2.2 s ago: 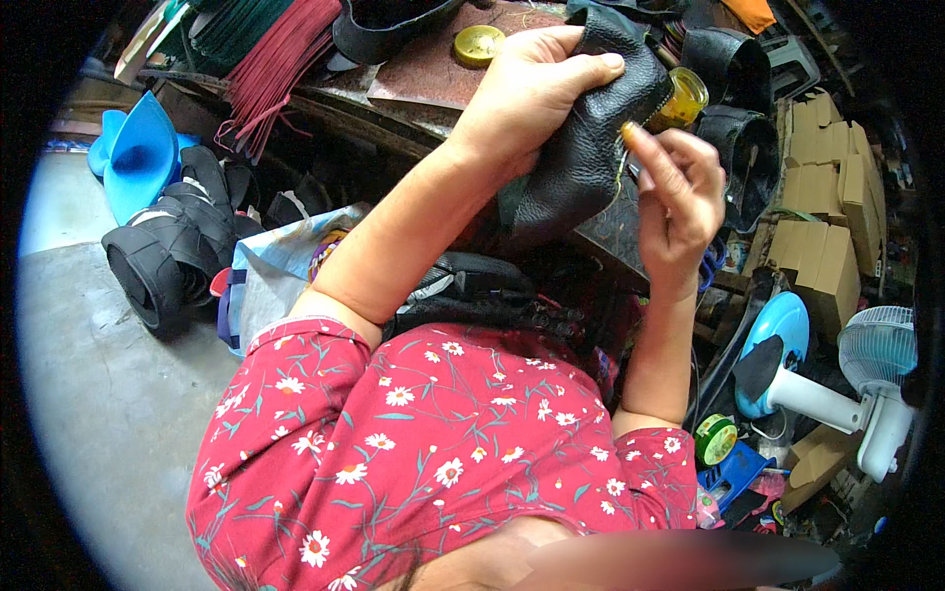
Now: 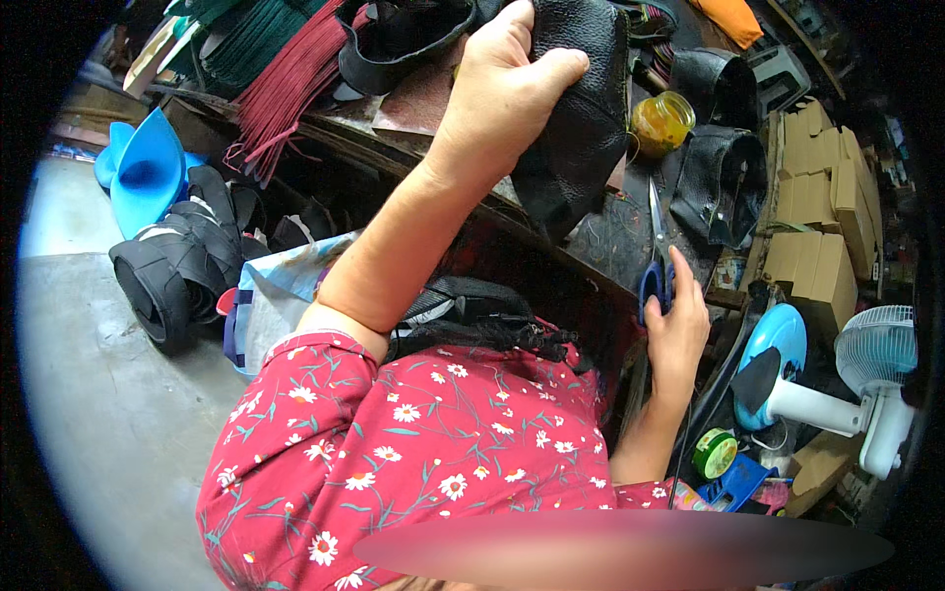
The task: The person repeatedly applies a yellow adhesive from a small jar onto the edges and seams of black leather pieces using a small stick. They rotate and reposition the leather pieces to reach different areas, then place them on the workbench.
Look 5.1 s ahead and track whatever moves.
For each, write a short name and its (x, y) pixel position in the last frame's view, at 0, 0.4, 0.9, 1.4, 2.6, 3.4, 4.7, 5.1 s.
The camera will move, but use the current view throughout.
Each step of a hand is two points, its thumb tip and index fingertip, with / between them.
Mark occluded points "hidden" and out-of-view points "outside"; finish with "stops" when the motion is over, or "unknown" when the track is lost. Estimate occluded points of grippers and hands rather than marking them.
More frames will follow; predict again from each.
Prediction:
black pebbled leather piece: (576, 111) (607, 83) (616, 72) (598, 64) (753, 6) (688, 10) (675, 5) (675, 5)
blue-handled scissors: (657, 259) (670, 272) (640, 249) (652, 248) stops
black leather piece with suede backing: hidden hidden hidden hidden hidden hidden outside (628, 114)
left hand: (583, 51)/(598, 17) (602, 41)/outside (621, 61)/(607, 3) (580, 15)/outside outside (679, 0)/outside outside (661, 119)/(636, 93)
right hand: (665, 294)/(680, 251) (639, 329)/(696, 254) (604, 293)/(694, 218) (644, 280)/(693, 234) (659, 298)/(693, 267) (652, 306)/(684, 278) (697, 201)/(771, 175) (676, 116)/(760, 85)

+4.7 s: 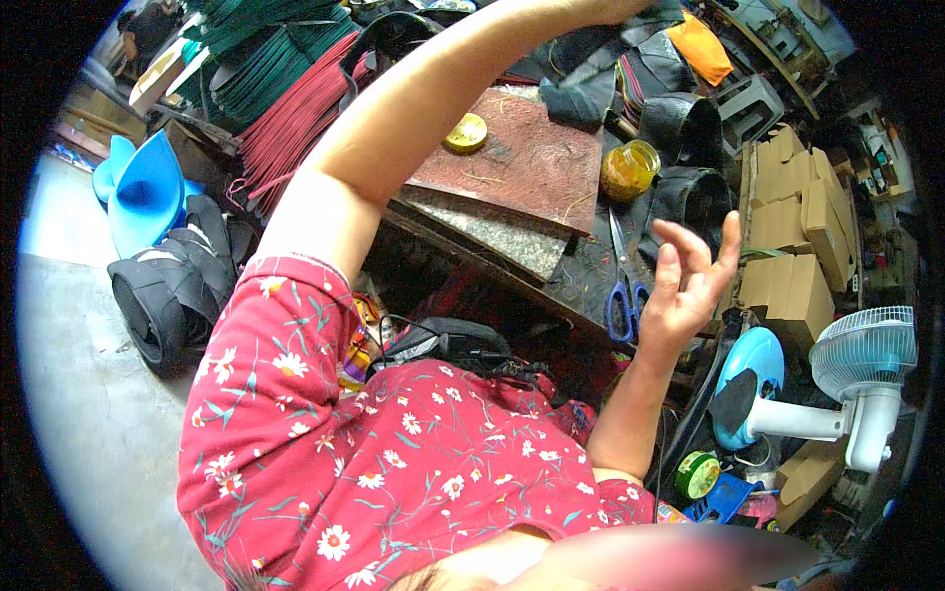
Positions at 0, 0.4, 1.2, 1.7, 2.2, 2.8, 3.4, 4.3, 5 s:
black leather piece with suede backing: (598, 44) (605, 171) (560, 225) (552, 226) (552, 231) (562, 238) (557, 226) (560, 239) (545, 216)
left hand: (670, 10)/outside (633, 176)/(612, 151) (580, 203)/(584, 162) (574, 189)/(582, 175) (562, 197)/(575, 175) (567, 190)/(580, 177) (563, 170)/(578, 158) (575, 189)/(590, 182) (542, 147)/(554, 147)
right hand: (664, 245)/(731, 215) (646, 173)/(723, 136) (676, 172)/(652, 156) (712, 201)/(709, 161) (621, 210)/(620, 171) (607, 210)/(602, 174) (611, 239)/(587, 213) (620, 207)/(608, 175) (645, 213)/(635, 191)

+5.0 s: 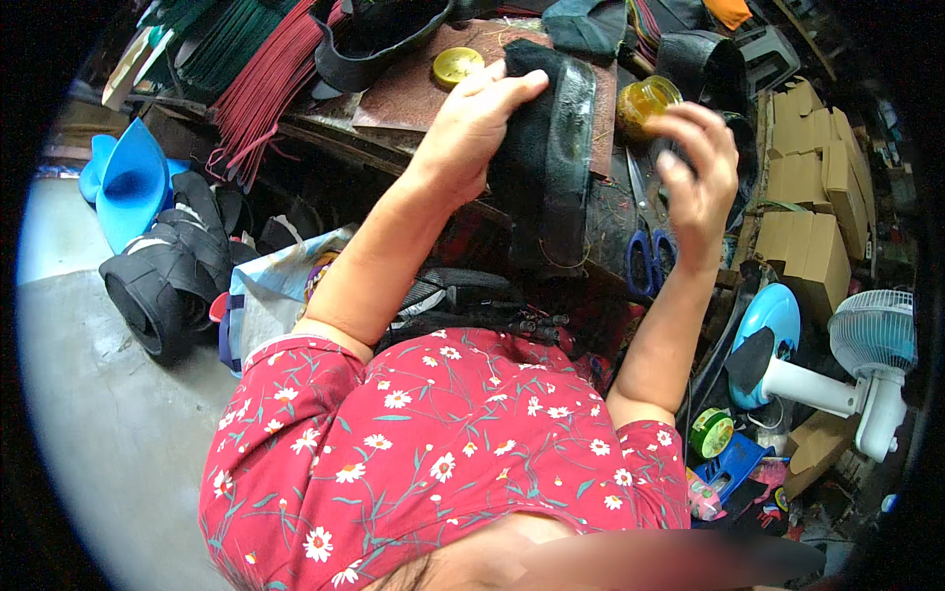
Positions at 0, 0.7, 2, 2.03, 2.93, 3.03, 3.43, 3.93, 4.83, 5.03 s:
black leather piece with suede backing: (549, 155) (563, 145) (564, 173) (561, 173) (540, 149) (539, 146) (576, 135) (571, 126) (582, 146) (587, 158)
left hand: (542, 76)/(556, 78) (571, 111)/(586, 98) (586, 112)/(603, 107) (582, 107)/(598, 103) (555, 80)/(573, 79) (553, 77)/(570, 77) (546, 65)/(579, 66) (536, 80)/(569, 64) (588, 94)/(603, 79) (595, 98)/(612, 89)
right hand: (665, 154)/(653, 129) (686, 106)/(690, 118) (653, 243)/(601, 148) (640, 252)/(592, 156) (639, 250)/(576, 169) (646, 254)/(584, 182) (616, 163)/(636, 116) (698, 98)/(684, 98) (760, 194)/(659, 101) (723, 196)/(640, 100)

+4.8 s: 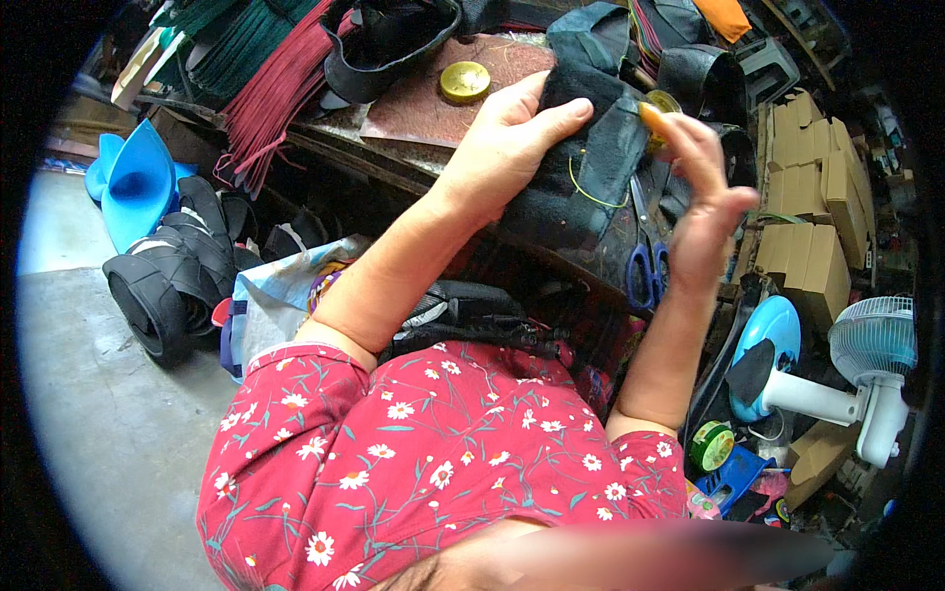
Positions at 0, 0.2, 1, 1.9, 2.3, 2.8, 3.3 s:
black leather piece with suede backing: (583, 160) (587, 171) (564, 146) (568, 152) (575, 164) (575, 154) (598, 133)
left hand: (589, 108)/(604, 93) (596, 112)/(613, 103) (567, 99)/(577, 89) (572, 95)/(589, 85) (590, 107)/(606, 98) (576, 83)/(593, 81) (601, 101)/(616, 111)
right hand: (757, 204)/(658, 115) (720, 207)/(640, 114) (670, 184)/(700, 131) (629, 197)/(607, 154) (625, 170)/(619, 115) (632, 215)/(621, 151) (627, 183)/(642, 139)

